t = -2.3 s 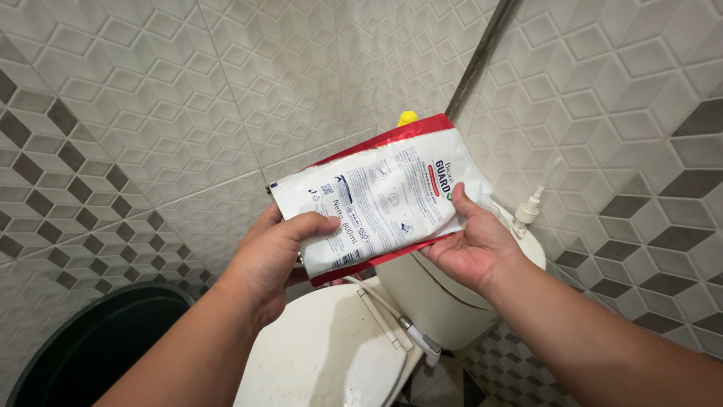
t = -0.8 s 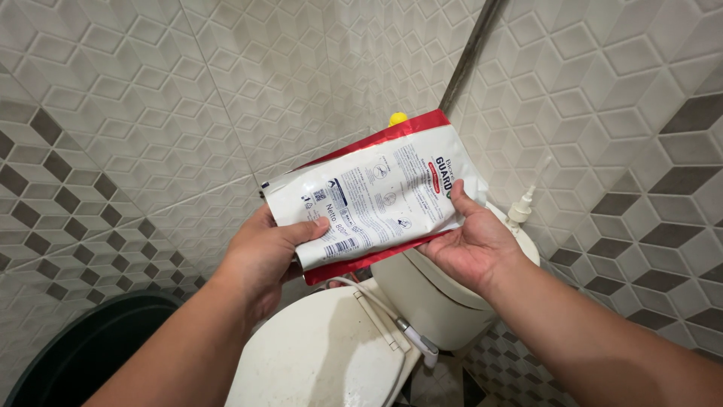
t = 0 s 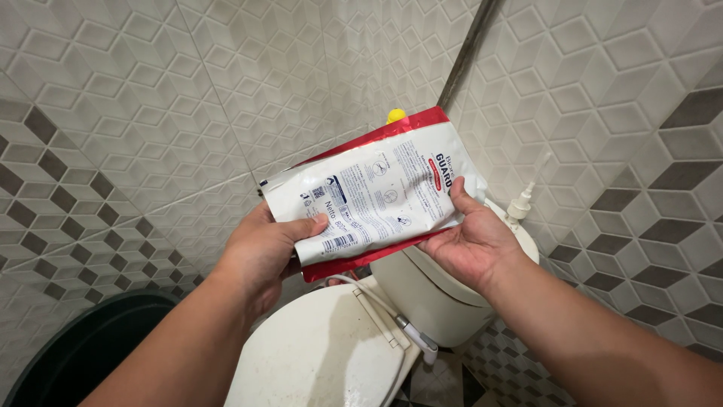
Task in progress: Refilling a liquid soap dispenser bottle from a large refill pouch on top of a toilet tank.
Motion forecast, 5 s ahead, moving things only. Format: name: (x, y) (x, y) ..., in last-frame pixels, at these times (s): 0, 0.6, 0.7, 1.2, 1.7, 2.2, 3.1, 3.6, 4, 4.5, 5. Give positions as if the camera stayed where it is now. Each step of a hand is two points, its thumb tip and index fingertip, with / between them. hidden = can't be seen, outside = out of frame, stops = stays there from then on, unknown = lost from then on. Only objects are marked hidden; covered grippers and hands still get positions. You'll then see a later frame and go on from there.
white and red soap refill pouch: (369, 194) (365, 193) (365, 194) (363, 193) (366, 191) (365, 187) (361, 186) stops
left hand: (325, 213)/(314, 201) (321, 211)/(316, 200) (319, 212)/(314, 200) (317, 213)/(313, 200) (320, 210)/(317, 195) (322, 206)/(314, 188) (317, 204)/(308, 183) stops
right hand: (462, 178)/(429, 178) (461, 176)/(428, 176) (460, 176)/(425, 176) (460, 175)/(426, 175) (463, 176)/(426, 174) (463, 177)/(428, 170) (459, 170)/(422, 165) (443, 164)/(412, 163) stops

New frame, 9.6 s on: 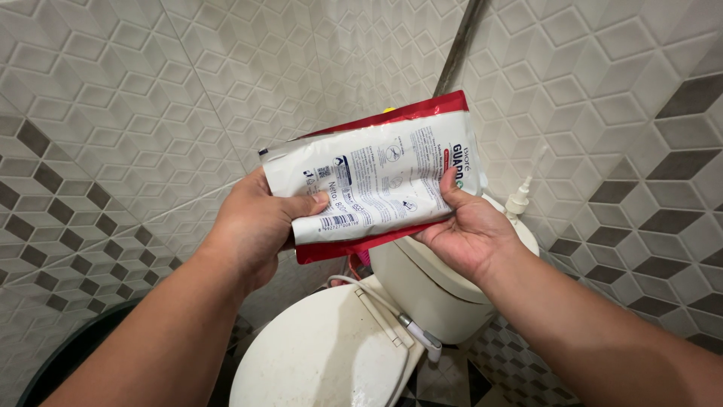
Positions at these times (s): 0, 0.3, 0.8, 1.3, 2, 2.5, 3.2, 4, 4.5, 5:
white and red soap refill pouch: (373, 177) (378, 177) (373, 172) (371, 175) (389, 177) (384, 175) (395, 178) (398, 174) (395, 175) (403, 174)
left hand: (326, 192)/(318, 170) (328, 197)/(323, 167) (325, 188)/(317, 162) (322, 190)/(314, 165) (341, 188)/(334, 161) (335, 185)/(328, 158) (343, 189)/(339, 158) (347, 183)/(340, 154) (343, 183)/(337, 155) (353, 182)/(346, 154)
right hand: (452, 167)/(424, 164) (456, 168)/(426, 164) (456, 165)/(429, 156) (454, 166)/(424, 161) (469, 172)/(435, 167) (466, 172)/(435, 165) (478, 179)/(444, 171) (481, 177)/(446, 169) (478, 176)/(445, 169) (484, 177)/(451, 168)

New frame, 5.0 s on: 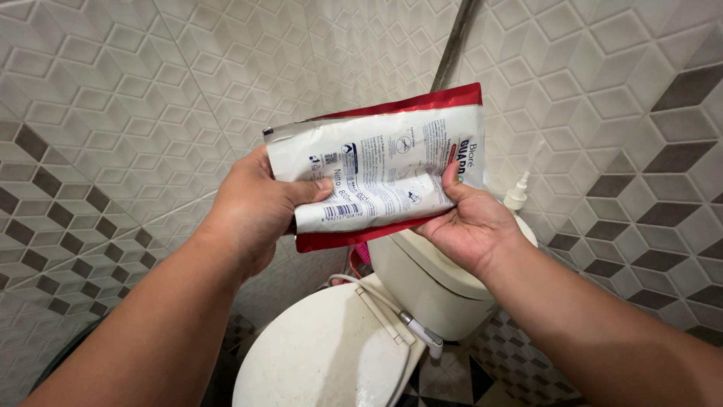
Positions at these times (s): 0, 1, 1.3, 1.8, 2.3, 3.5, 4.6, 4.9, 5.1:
white and red soap refill pouch: (377, 167) (378, 172) (379, 170) (380, 174) (382, 176) (383, 175) (381, 177) (384, 177) (387, 178)
right hand: (455, 159)/(423, 157) (454, 164)/(421, 161) (456, 165)/(423, 161) (455, 169)/(424, 166) (457, 171)/(423, 168) (461, 170)/(425, 167) (456, 175)/(420, 173) (459, 175)/(423, 172) (462, 177)/(426, 173)

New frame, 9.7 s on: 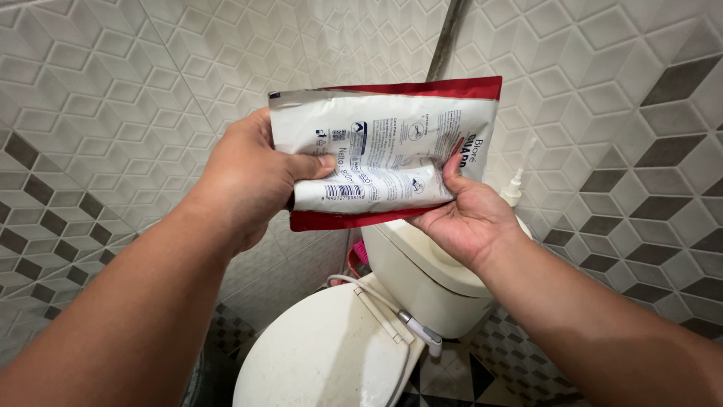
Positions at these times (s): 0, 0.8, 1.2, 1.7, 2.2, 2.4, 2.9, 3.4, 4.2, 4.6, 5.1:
left hand: (334, 153)/(319, 128) (335, 154)/(321, 125) (336, 157)/(324, 128) (341, 159)/(329, 125) (341, 160)/(330, 127) (340, 161)/(330, 127) (341, 159)/(328, 133) (338, 164)/(329, 131) (340, 161)/(326, 132) (336, 168)/(325, 135) (332, 164)/(317, 137)
right hand: (458, 153)/(421, 148) (469, 143)/(436, 140) (485, 131)/(430, 129) (496, 120)/(429, 115) (487, 118)/(426, 116) (483, 120)/(425, 119) (481, 124)/(421, 124) (479, 122)/(423, 119) (474, 119)/(416, 119) (472, 119)/(412, 123) (466, 120)/(412, 123)

